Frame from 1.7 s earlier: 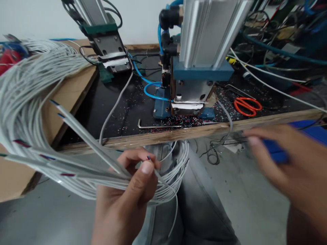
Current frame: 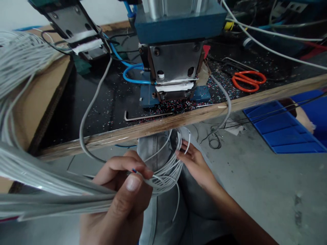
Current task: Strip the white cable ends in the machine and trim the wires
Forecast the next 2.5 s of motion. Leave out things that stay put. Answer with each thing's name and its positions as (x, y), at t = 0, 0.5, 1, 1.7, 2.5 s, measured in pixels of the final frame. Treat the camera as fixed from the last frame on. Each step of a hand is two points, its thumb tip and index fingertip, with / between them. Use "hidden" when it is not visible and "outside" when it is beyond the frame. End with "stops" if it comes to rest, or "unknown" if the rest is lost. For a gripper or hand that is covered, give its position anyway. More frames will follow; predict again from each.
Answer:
bundle of white cables: (72, 194) (81, 190) (82, 193) (75, 199) (86, 195)
left hand: (140, 170)/(139, 172) (147, 166)/(149, 168) (152, 169)/(151, 171) (151, 173)/(149, 175) (155, 169)/(154, 172)
right hand: (175, 151)/(178, 143) (187, 159)/(185, 150) (188, 166)/(186, 157) (174, 139)/(175, 141) (186, 171)/(187, 171)

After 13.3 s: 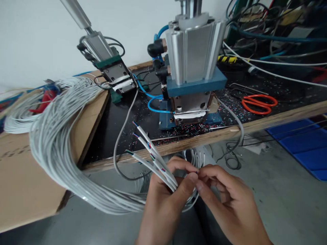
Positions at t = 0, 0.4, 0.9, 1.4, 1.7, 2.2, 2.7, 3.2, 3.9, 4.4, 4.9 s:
bundle of white cables: (162, 171) (166, 171) (177, 162) (193, 173) (171, 167) (182, 166) (190, 166) (169, 165) (167, 168) (173, 167) (167, 170)
single white cable: hidden hidden hidden hidden hidden hidden hidden (199, 177) (198, 200) (199, 197) (195, 176)
left hand: (197, 171)/(199, 173) (197, 170)/(198, 178) (191, 175)/(192, 177) (206, 186)/(205, 193) (183, 181)/(188, 184) (197, 179)/(199, 181) (206, 178)/(204, 189) (184, 168)/(190, 175) (194, 184)/(194, 188) (196, 184)/(196, 188) (190, 169)/(188, 185)
right hand: (195, 181)/(195, 185) (195, 180)/(194, 186) (215, 175)/(217, 171) (229, 199)/(225, 184) (198, 193)/(184, 183) (201, 180)/(190, 176) (199, 169)/(198, 175) (198, 174)/(196, 183) (196, 184)/(198, 202) (200, 186)/(209, 204) (195, 176)/(179, 184)

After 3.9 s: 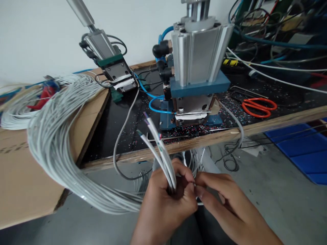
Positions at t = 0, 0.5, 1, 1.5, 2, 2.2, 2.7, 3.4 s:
bundle of white cables: (168, 169) (173, 168) (168, 170) (168, 170) (161, 166) (159, 157) (151, 142) (107, 143)
single white cable: (198, 201) (199, 198) (195, 177) (194, 177) (195, 182) (190, 173) (195, 147) (197, 139)
left hand: (195, 185)/(195, 189) (196, 185)/(196, 189) (190, 170)/(188, 186) (190, 175)/(189, 181) (192, 165)/(189, 177) (186, 156)/(183, 169) (176, 140)/(176, 136) (142, 135)/(144, 132)
right hand: (196, 185)/(198, 203) (200, 187)/(209, 206) (195, 177)/(179, 185) (194, 177)/(182, 185) (198, 182)/(186, 172) (203, 181)/(187, 180) (201, 159)/(190, 158) (199, 127)/(195, 124)

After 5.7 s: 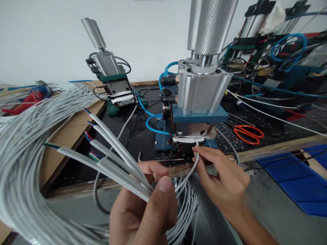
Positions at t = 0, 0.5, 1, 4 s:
bundle of white cables: hidden (124, 174) hidden (192, 173)
single white cable: (196, 161) (197, 162) (201, 171) hidden
right hand: (200, 155)/(193, 152) (201, 153)/(196, 150) (204, 170)/(196, 168) (207, 209)/(203, 223)

